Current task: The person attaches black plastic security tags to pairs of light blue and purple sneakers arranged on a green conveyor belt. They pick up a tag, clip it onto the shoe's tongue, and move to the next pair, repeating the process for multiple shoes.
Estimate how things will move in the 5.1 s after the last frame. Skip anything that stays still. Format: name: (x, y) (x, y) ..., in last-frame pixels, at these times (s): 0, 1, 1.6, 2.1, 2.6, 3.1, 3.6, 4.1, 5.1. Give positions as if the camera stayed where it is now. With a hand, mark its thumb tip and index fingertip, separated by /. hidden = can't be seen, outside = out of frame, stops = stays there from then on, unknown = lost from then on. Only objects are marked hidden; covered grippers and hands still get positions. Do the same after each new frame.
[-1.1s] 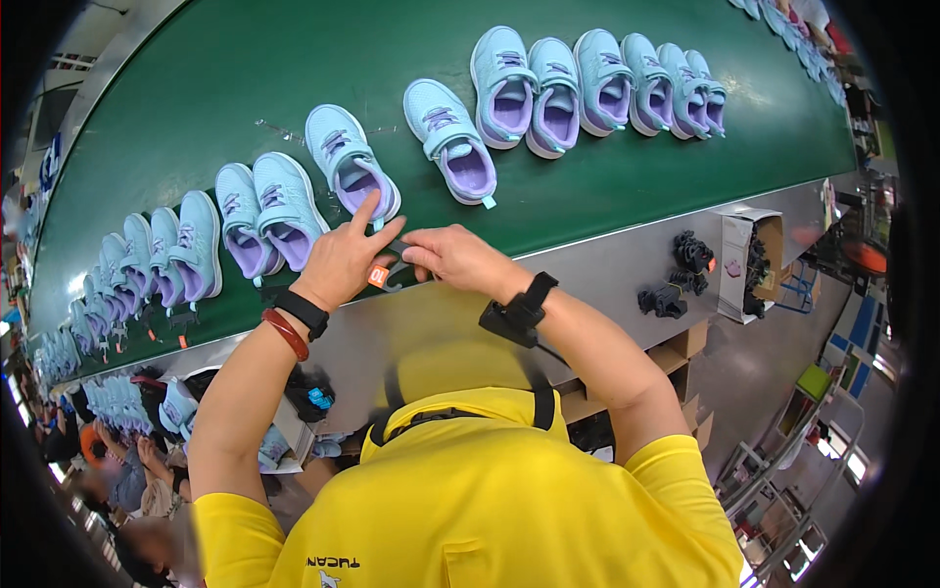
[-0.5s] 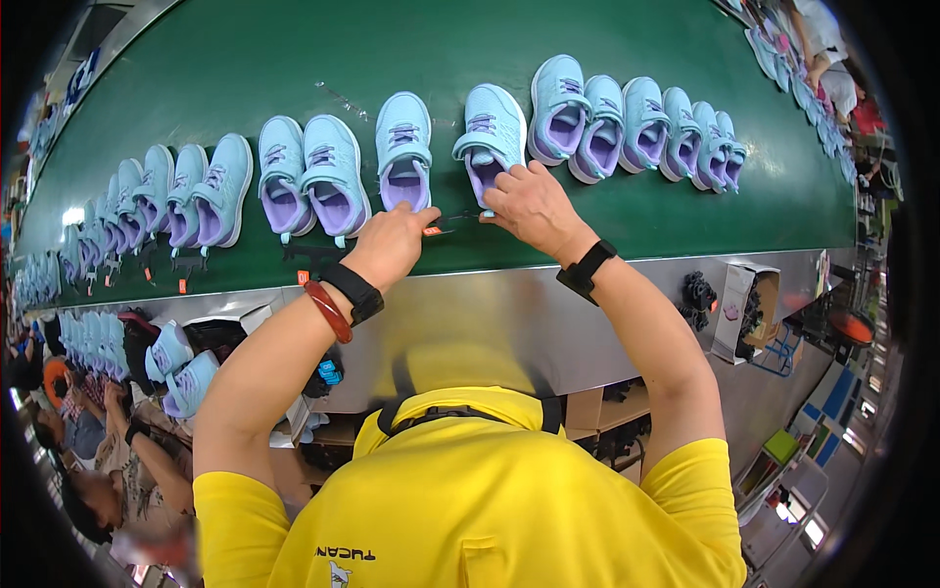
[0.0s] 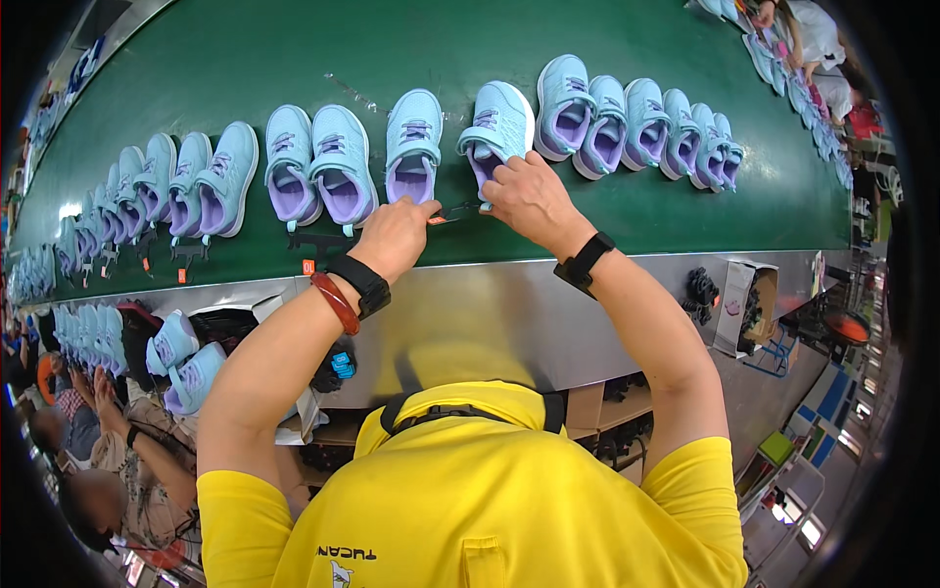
black plastic hanger tag with orange label: (457, 212) (346, 229) stops
black plastic hanger tag with orange label: hidden hidden (499, 431) (499, 431) (476, 431) (490, 425) (565, 384) (625, 371) (497, 196)
light blue and purple sneaker: (414, 147) (333, 151) stops
light blue and purple sneaker: (498, 137) (392, 147) stops
light blue and purple sneaker: (564, 107) (564, 107) (564, 107) (564, 107) (564, 107) (564, 107) (564, 107) (564, 107) (470, 98)
left hand: (419, 220)/(431, 210) (502, 284)/(539, 283) (598, 302)/(611, 261) (604, 286)/(619, 252) (602, 274)/(618, 247) (596, 271)/(612, 247) (566, 297)/(582, 267) (538, 301)/(564, 273) (458, 174)/(463, 167)
right hand: (490, 209)/(498, 200) (532, 358)/(535, 353) (525, 459)/(523, 456) (486, 431)/(479, 430) (468, 424)/(460, 435) (485, 422)/(470, 421) (540, 379)/(538, 375) (600, 364)/(590, 341) (490, 216)/(480, 201)

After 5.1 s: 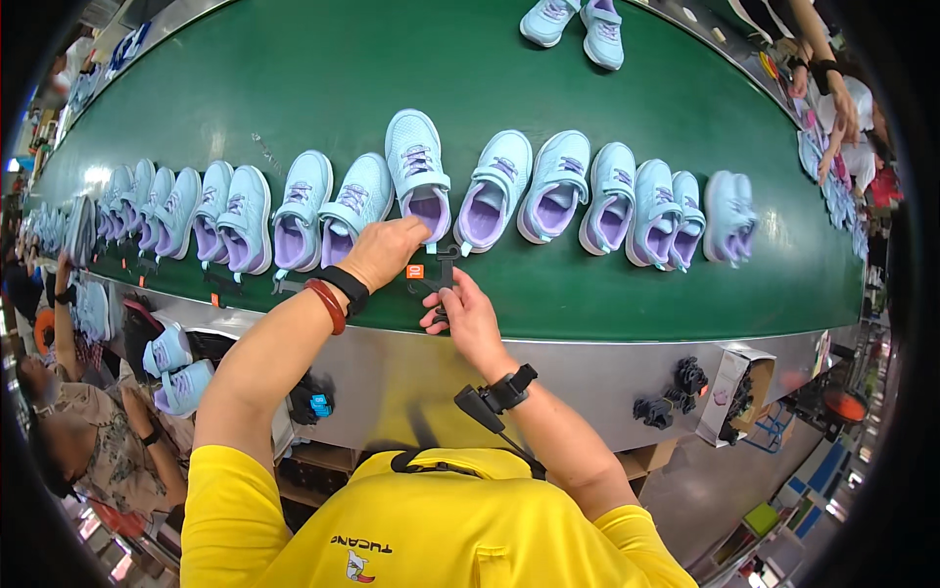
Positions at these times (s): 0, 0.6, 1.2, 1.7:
black plastic hanger tag with orange label: (439, 276) (439, 289) (452, 266) (460, 269)
light blue and purple sneaker: (419, 173) (433, 183) (424, 203) (436, 198)
left hand: (417, 243)/(423, 237) (421, 261)/(440, 245) (412, 269)/(433, 259) (415, 280)/(444, 262)
right hand: (442, 290)/(438, 271) (446, 289)/(436, 281) (493, 262)/(497, 250) (491, 255)/(486, 241)

